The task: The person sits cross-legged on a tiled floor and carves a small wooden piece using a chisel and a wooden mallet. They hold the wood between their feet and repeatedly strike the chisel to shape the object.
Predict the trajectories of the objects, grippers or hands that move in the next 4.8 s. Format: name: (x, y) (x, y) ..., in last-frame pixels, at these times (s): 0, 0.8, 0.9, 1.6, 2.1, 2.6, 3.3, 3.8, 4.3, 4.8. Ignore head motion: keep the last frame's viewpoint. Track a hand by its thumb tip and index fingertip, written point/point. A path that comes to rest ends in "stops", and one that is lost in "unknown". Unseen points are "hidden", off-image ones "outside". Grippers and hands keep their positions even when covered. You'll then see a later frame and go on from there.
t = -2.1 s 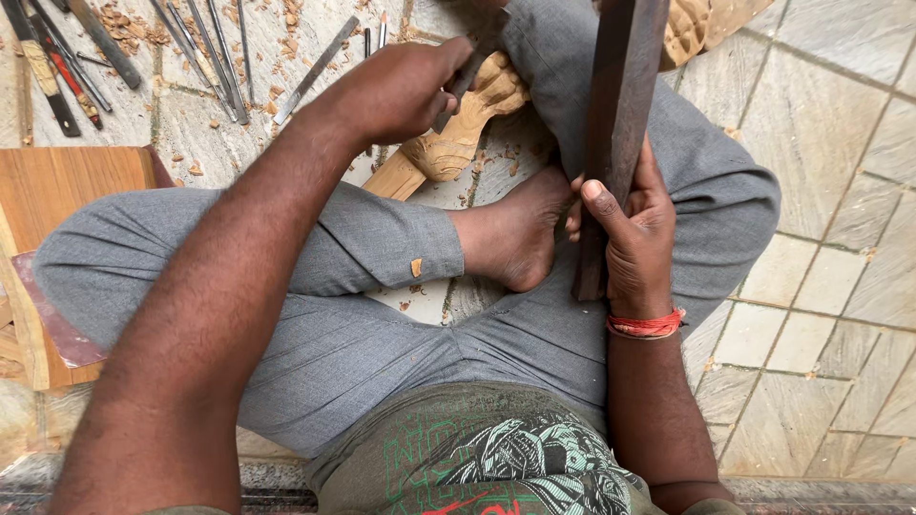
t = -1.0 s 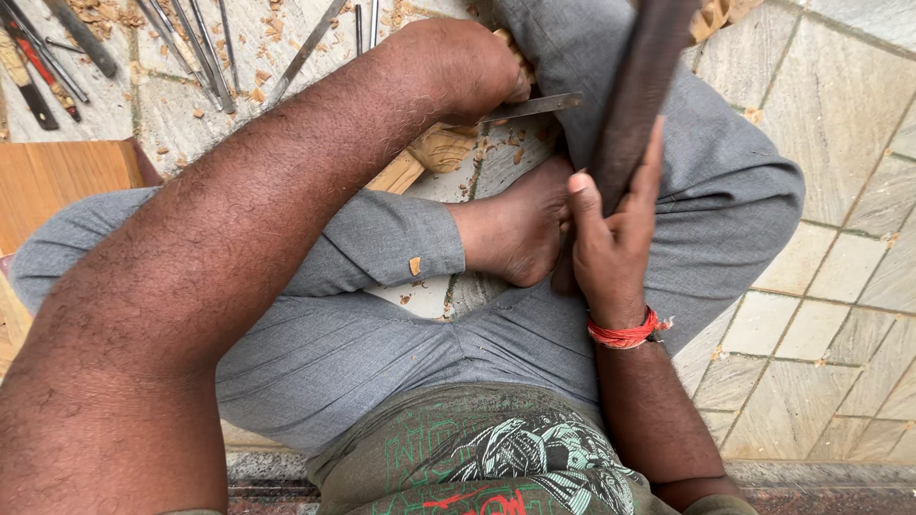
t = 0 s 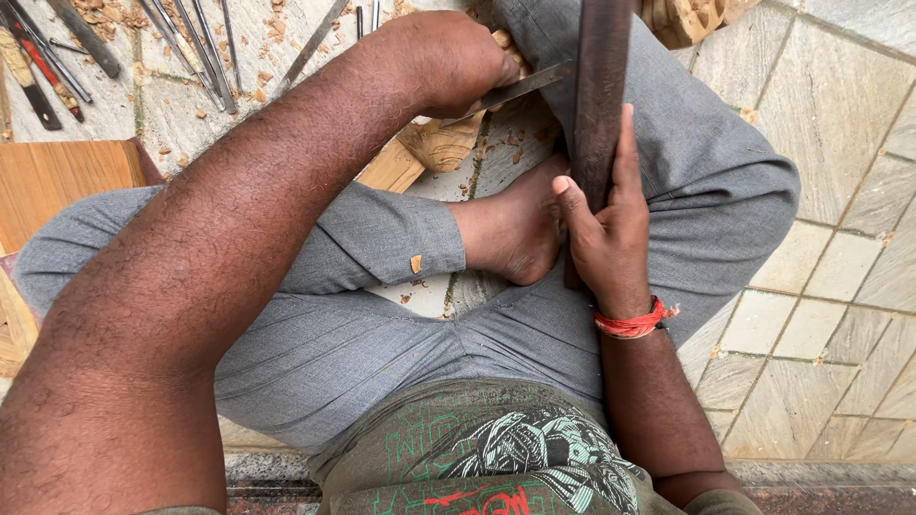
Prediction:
flat steel chisel: (515, 89) (509, 72) (509, 74) (510, 92) (516, 82) (492, 22) (354, 57) (369, 50) (374, 58) (371, 61)
dark wooden mallet bar: (600, 107) (638, 100) (637, 101) (604, 102) (628, 101) (643, 97) (535, 33) outside (387, 1) outside
left hand: (465, 89)/(495, 84) (455, 86)/(483, 69) (454, 88)/(487, 71) (461, 98)/(492, 88) (456, 92)/(494, 74) (459, 58)/(478, 35) (386, 75)/(369, 69) (399, 76)/(374, 66) stops
right hand: (559, 178)/(637, 109) (584, 167)/(669, 111) (581, 166)/(668, 109) (565, 171)/(644, 105) (578, 170)/(675, 96) (589, 161)/(672, 107) (494, 130)/(540, 43) (438, 40)/outside (455, 42)/outside unknown

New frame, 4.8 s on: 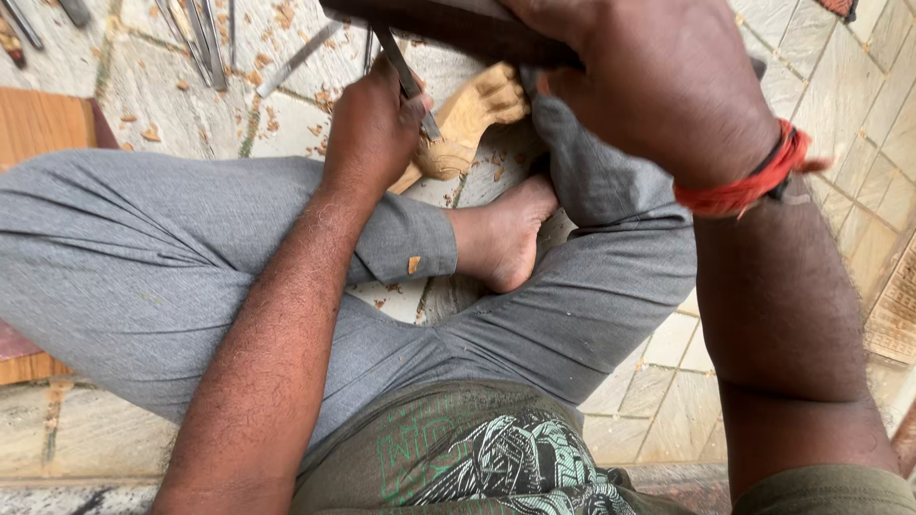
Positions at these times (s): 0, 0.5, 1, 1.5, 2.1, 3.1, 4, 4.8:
flat steel chisel: (405, 77) (406, 74) (405, 70) (418, 70) (417, 80) (423, 107) hidden (422, 106)
dark wooden mallet bar: (505, 20) (525, 17) (564, 32) (569, 34) (613, 102) (569, 107) (512, 133) (581, 112)
left hand: (429, 98)/(405, 82) (428, 98)/(407, 85) (426, 89)/(409, 79) (440, 100)/(417, 84) (438, 98)/(417, 77) (443, 125)/(420, 103) (437, 139)/(424, 130) (439, 122)/(422, 97)

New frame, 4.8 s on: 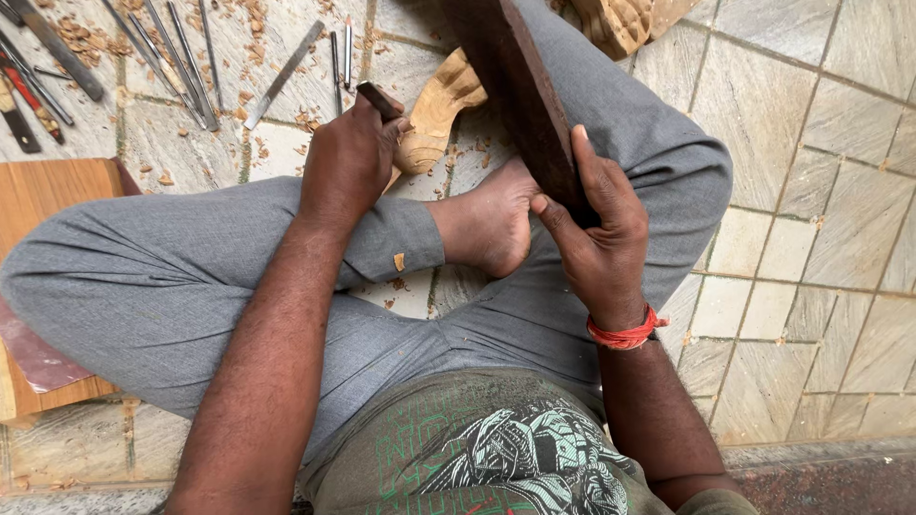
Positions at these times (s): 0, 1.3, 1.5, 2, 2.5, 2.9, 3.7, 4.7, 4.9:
flat steel chisel: (386, 110) (362, 89) (319, 75) (445, 136) (429, 107) (425, 90) (417, 60) (442, 40) (457, 45)
dark wooden mallet bar: (522, 93) (549, 81) (671, 124) (710, 149) (732, 156) (713, 153) (696, 164) (649, 109) (631, 61)
carved wooden paw-shaped leg: (424, 140) (424, 140) (424, 140) (457, 115) (431, 73) (421, 117) stops
left hand: (405, 123)/(385, 101) (381, 92)/(368, 87) (345, 74)/(340, 68) (435, 163)/(418, 122) (396, 86)/(419, 83) (391, 69)/(411, 47) (445, 127)/(399, 85) (445, 68)/(441, 50) (449, 70)/(445, 59)
right hand: (533, 203)/(580, 127) (551, 201)/(593, 122) (644, 197)/(676, 134) (681, 191)/(699, 147) (697, 197)/(712, 155) (682, 200)/(699, 151) (660, 218)/(689, 161) (610, 190)/(655, 120) (586, 113)/(647, 26)

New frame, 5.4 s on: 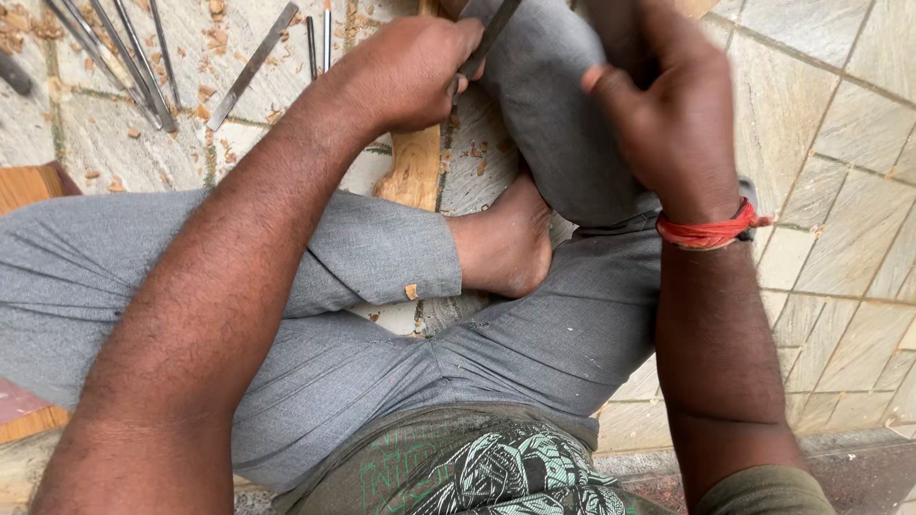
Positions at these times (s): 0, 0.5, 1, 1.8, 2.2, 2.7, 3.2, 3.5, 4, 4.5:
flat steel chisel: (479, 50) (480, 48) (480, 55) (460, 62) (457, 61) (449, 73) (442, 53) (448, 61) (447, 63) (443, 71)
dark wooden mallet bar: (623, 36) (620, 48) (635, 42) (631, 46) (644, 49) (583, 44) (630, 61) (578, 48) (601, 50) (589, 57)
left hand: (458, 82)/(461, 68) (448, 86)/(459, 70) (453, 85)/(457, 65) (447, 83)/(455, 68) (448, 87)/(444, 59) (440, 101)/(432, 89) (446, 77)/(435, 41) (443, 87)/(433, 59) (443, 94)/(432, 65) (442, 102)/(428, 73)
right hand: (591, 79)/outside (594, 90)/(616, 16) (597, 80)/(619, 9) (611, 91)/(638, 24) (597, 79)/(627, 8) (603, 113)/(616, 6) (601, 98)/(631, 19) (579, 87)/(607, 27) (575, 95)/(594, 10) (582, 117)/(594, 12)

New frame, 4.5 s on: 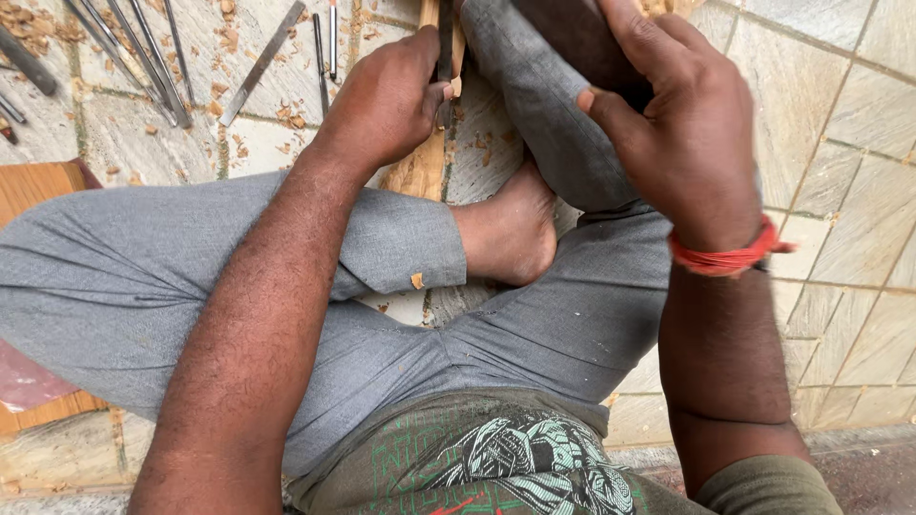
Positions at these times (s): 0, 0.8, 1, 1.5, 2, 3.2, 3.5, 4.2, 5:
flat steel chisel: (445, 57) (476, 53) (495, 54) (502, 55) (499, 60) (465, 62) (466, 63) (458, 68) (527, 43)
dark wooden mallet bar: (590, 43) (671, 95) (622, 85) (605, 90) (641, 80) (652, 83) (628, 66) (628, 75) (631, 66)
left hand: (445, 89)/(430, 60) (465, 69)/(472, 55) (473, 74)/(492, 41) (452, 84)/(480, 60) (448, 83)/(472, 65) (460, 80)/(466, 51) (460, 86)/(460, 49) (446, 83)/(455, 37) (516, 48)/(513, 63)
right hand: (584, 105)/outside (632, 141)/(673, 52) (595, 142)/(651, 33) (580, 147)/(634, 39) (582, 127)/(658, 29) (603, 106)/(671, 23) (600, 102)/(630, 29) (594, 121)/(619, 28) (617, 117)/(642, 32)

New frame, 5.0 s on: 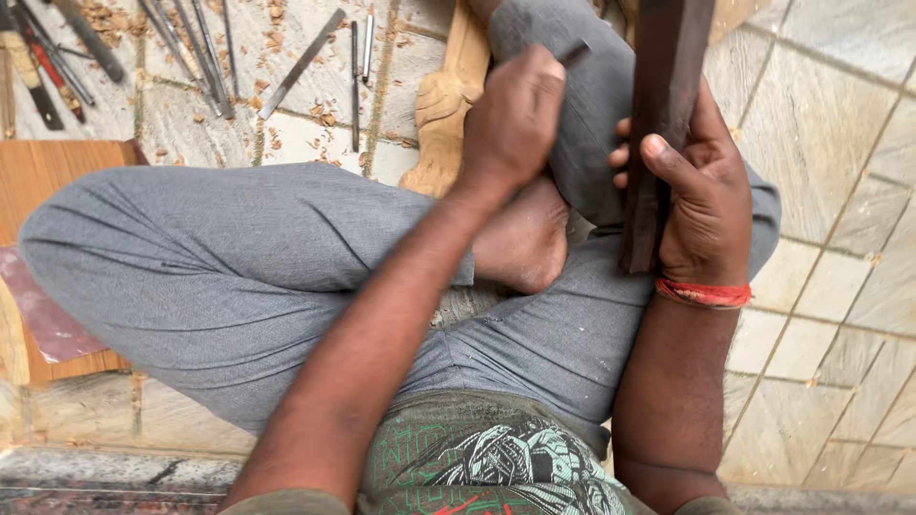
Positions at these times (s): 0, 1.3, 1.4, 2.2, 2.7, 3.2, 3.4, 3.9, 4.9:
flat steel chisel: (564, 61) (563, 46) (568, 42) (519, 85) (518, 85) (513, 84) (514, 83) (512, 79) (509, 91)
dark wooden mallet bar: (664, 93) (620, 102) (643, 94) (624, 97) (622, 99) (603, 99) (603, 95) (652, 94) (583, 91)
left hand: (553, 66)/(548, 80) (553, 44)/(548, 59) (555, 45)/(549, 58) (554, 51)/(545, 58) (551, 52)/(545, 54) (550, 53)/(544, 61) (557, 55)/(551, 64) (554, 50)/(550, 47) (549, 60)/(541, 70)
right hand: (645, 142)/(679, 60) (591, 149)/(652, 58) (596, 138)/(666, 51) (595, 136)/(658, 49) (592, 130)/(656, 44) (571, 154)/(626, 63) (574, 152)/(631, 63) (605, 129)/(687, 46) (584, 130)/(657, 35)

